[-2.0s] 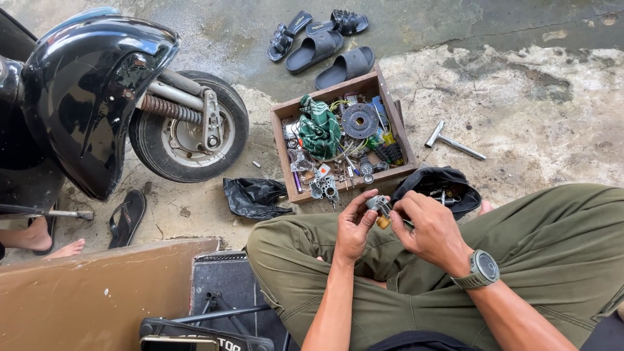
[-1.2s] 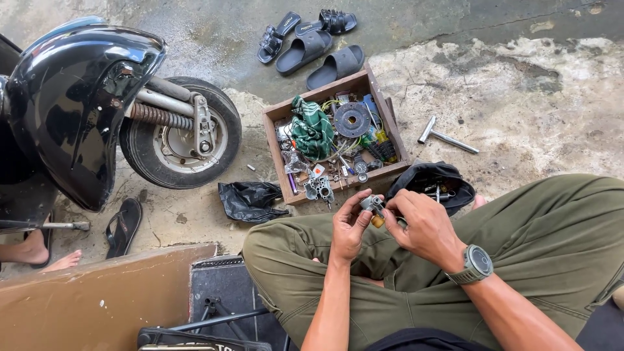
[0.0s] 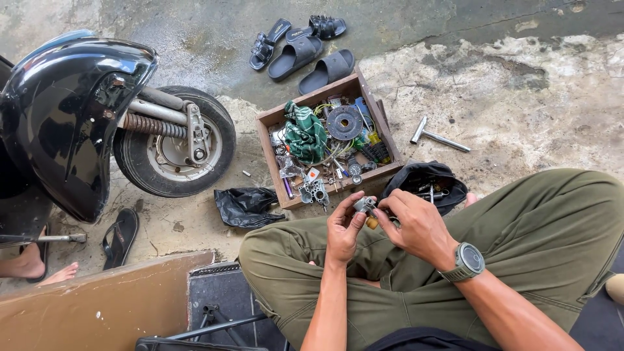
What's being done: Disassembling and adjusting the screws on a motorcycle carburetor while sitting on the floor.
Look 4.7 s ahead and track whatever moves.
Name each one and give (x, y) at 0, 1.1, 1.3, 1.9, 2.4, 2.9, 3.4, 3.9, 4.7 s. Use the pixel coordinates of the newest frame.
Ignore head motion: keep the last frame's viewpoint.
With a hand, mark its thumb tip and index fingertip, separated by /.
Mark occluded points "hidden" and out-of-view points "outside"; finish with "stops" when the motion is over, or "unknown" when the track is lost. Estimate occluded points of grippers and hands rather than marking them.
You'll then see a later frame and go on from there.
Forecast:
right hand: (378, 210)/(382, 209) (378, 209)/(390, 218) (379, 210)/(386, 214) (377, 210)/(390, 219) (379, 211)/(390, 219) (386, 210)/(391, 212) (393, 206)/(389, 203) (391, 209)/(395, 209) (389, 210)/(395, 210)

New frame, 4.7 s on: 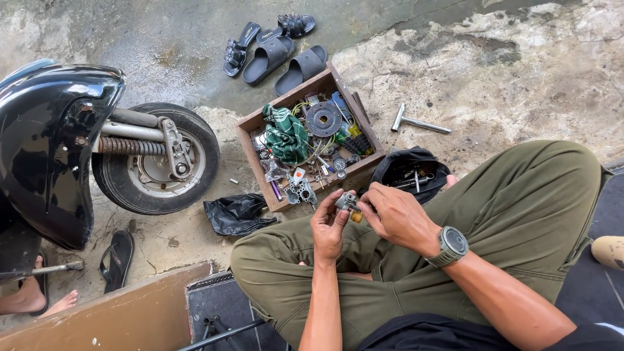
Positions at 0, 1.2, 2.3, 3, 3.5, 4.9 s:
right hand: (362, 205)/(368, 205) (362, 200)/(370, 206) (358, 205)/(363, 204) (355, 203)/(360, 204) (353, 203)/(355, 204) (356, 201)/(354, 198)

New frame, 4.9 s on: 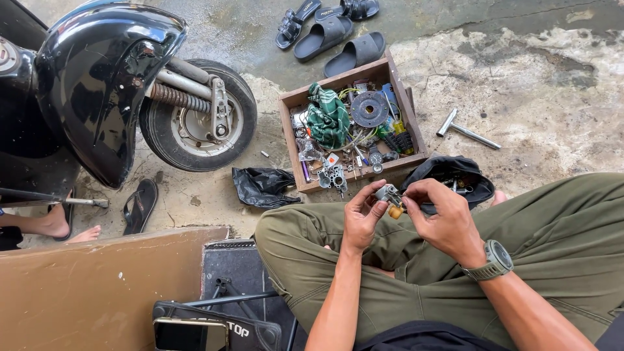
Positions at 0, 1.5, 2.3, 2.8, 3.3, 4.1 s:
right hand: (407, 197)/(406, 194) (403, 197)/(408, 199) (405, 196)/(413, 203) (405, 196)/(414, 206) (405, 196)/(409, 199) (405, 195)/(407, 197)

